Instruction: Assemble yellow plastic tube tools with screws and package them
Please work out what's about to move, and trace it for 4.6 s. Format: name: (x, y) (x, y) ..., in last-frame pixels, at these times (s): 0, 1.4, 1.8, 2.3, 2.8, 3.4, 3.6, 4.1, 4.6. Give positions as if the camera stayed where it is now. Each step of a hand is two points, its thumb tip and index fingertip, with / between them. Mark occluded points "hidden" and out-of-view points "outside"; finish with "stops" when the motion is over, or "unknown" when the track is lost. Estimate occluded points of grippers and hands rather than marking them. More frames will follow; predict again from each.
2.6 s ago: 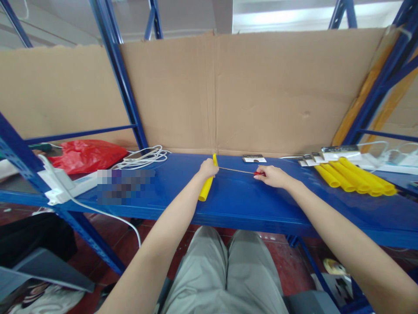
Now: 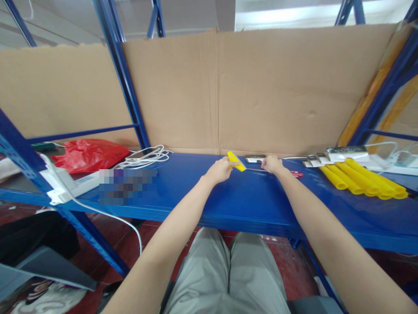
yellow plastic tube tool with T-shaped head: (233, 163) (234, 163) (234, 164) (232, 157) (223, 174) stops
left hand: (230, 168)/(238, 163) (230, 170)/(238, 164) (230, 169)/(238, 164) (230, 163)/(237, 157) (234, 160)/(233, 151) (234, 163)/(232, 156) stops
right hand: (265, 166)/(261, 167) (239, 166)/(239, 165) (237, 165)/(237, 158) (245, 153)/(241, 156) (267, 167)/(265, 165) (263, 167)/(260, 167) stops

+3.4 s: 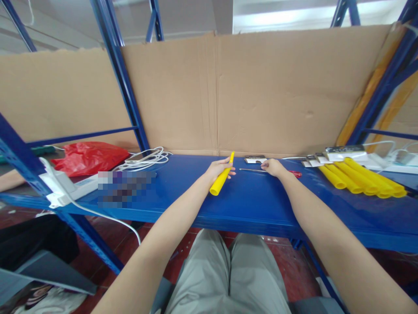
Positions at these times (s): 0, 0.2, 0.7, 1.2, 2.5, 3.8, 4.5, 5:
left hand: (233, 164)/(231, 157) (233, 166)/(231, 159) (234, 166)/(232, 158) (232, 164)/(230, 157) (234, 160)/(238, 155) (238, 170)/(241, 158) (230, 163)/(227, 153) (228, 163)/(226, 151)
right hand: (262, 167)/(259, 168) (261, 168)/(259, 169) (263, 170)/(260, 171) (261, 168)/(258, 168) (237, 153)/(240, 155) (234, 156)/(237, 157) (274, 171)/(275, 168) (287, 175)/(282, 172)

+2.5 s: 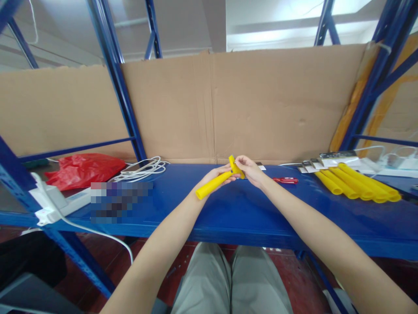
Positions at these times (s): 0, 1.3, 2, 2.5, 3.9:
red-handled screwdriver: (273, 180) (273, 180) (273, 180) (270, 180) (260, 170)
left hand: (231, 168)/(236, 163) (236, 179)/(238, 166) (228, 172)/(224, 161) (226, 171)/(224, 160) (229, 177)/(227, 167)
right hand: (233, 161)/(237, 163) (231, 164)/(234, 165) (271, 178)/(272, 175) (284, 182)/(280, 178) (268, 173)/(267, 170)

